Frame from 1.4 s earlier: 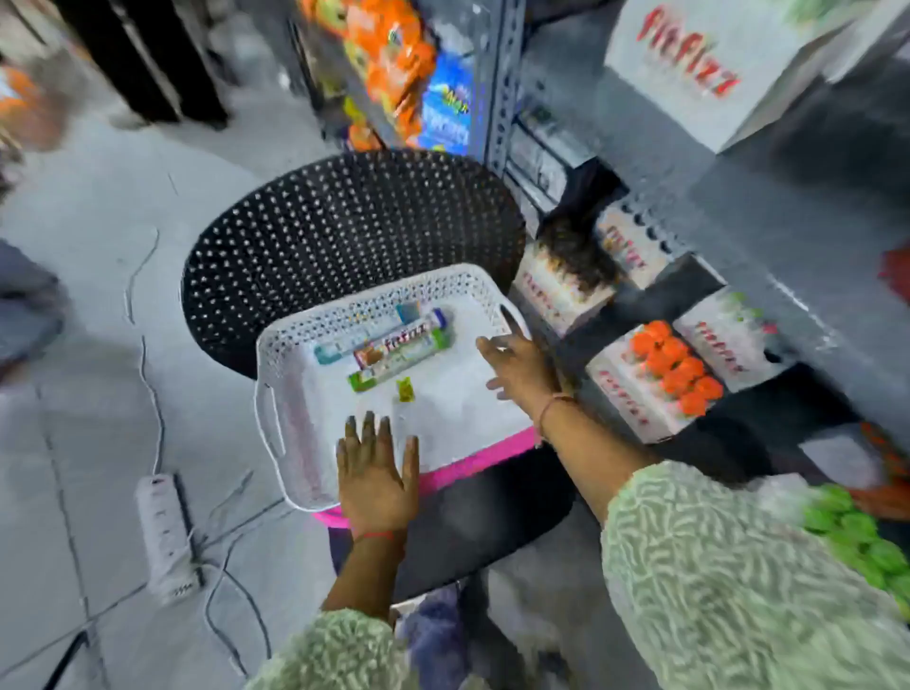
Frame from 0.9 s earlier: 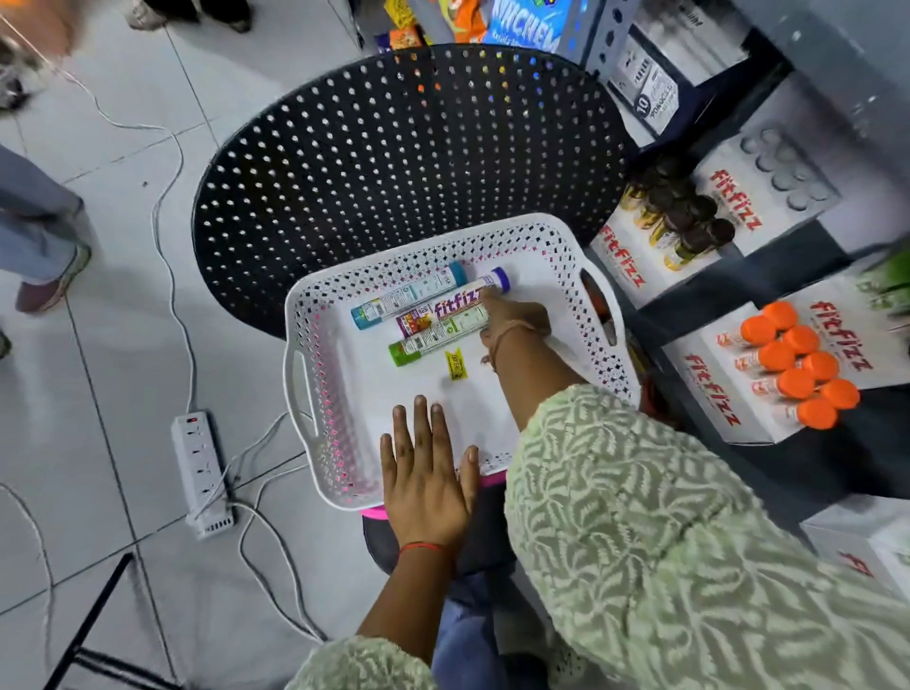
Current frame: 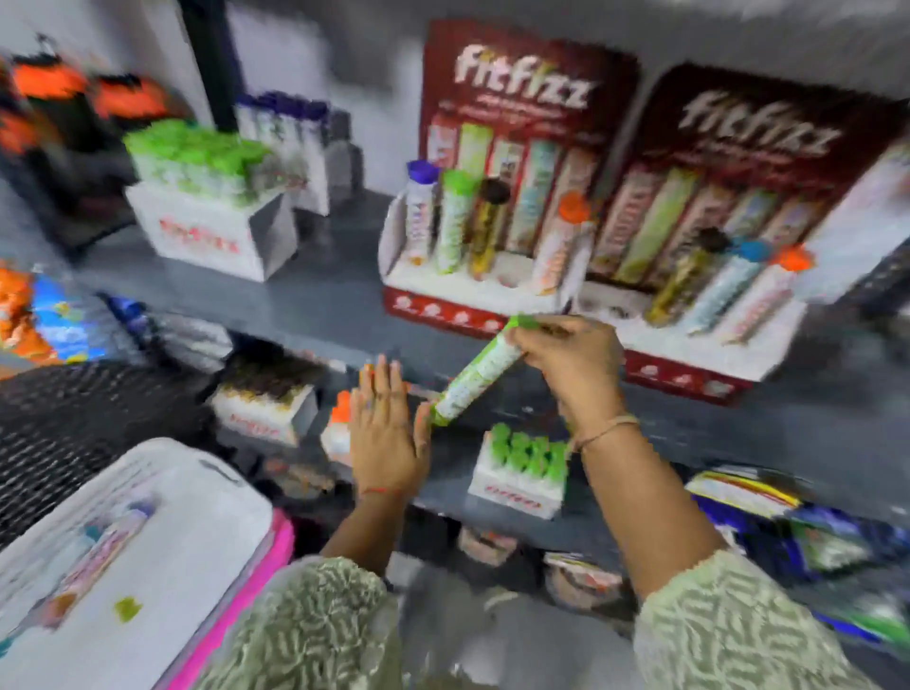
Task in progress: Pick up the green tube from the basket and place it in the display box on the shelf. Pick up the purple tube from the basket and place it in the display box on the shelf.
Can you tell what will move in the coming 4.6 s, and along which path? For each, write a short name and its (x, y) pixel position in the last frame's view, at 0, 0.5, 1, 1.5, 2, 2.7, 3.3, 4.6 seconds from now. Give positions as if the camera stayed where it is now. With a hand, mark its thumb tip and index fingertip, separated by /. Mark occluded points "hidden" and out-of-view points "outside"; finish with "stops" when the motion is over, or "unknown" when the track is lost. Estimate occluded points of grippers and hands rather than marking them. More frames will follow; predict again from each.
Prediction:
green-capped tablet tube: (482, 371) (678, 261) (673, 252) (658, 272) stops
purple-capped tablet tube: (97, 563) (97, 563) (97, 563) (97, 563) (97, 563) (97, 563) (147, 518) (628, 247)
left hand: (421, 391)/(391, 368) (531, 375)/(494, 365) (529, 377)/(497, 368) (531, 377)/(499, 369) (435, 390)/(410, 357) (123, 661)/(92, 659) (125, 661)/(90, 662) (542, 367)/(511, 343)
right hand: (501, 332)/(505, 324) (680, 196)/(668, 191) (676, 222)/(669, 194) (652, 251)/(662, 223) (511, 282)/(511, 285) (113, 508)/(151, 502) (162, 475)/(166, 464) (630, 199)/(633, 182)

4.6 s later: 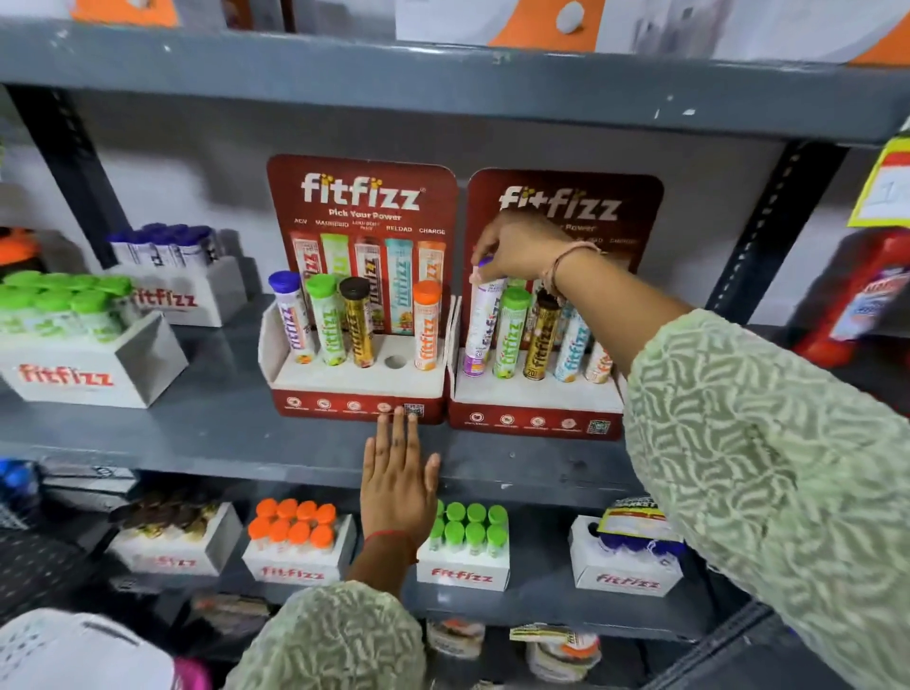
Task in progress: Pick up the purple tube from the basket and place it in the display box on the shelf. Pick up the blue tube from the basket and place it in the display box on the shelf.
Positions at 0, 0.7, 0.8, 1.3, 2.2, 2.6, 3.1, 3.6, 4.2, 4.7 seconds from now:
purple-capped tablet tube: (482, 317) (477, 322) (480, 320) (477, 332) hidden hidden (473, 338) stops
blue-capped tablet tube: outside outside outside outside outside outside (51, 644) (323, 333) (379, 311) (379, 310)
left hand: (431, 441)/(407, 421) (432, 442)/(405, 421) (432, 442)/(404, 420) (434, 447)/(405, 413) outside outside outside (333, 445)/(319, 439) (355, 449)/(332, 421) (350, 454)/(331, 420)
right hand: (468, 279)/(471, 264) (461, 287)/(480, 273) (466, 282)/(488, 271) (462, 303)/(500, 302) outside outside (101, 625)/(89, 594) (325, 280)/(326, 272) (391, 275)/(378, 261) (395, 275)/(380, 271)

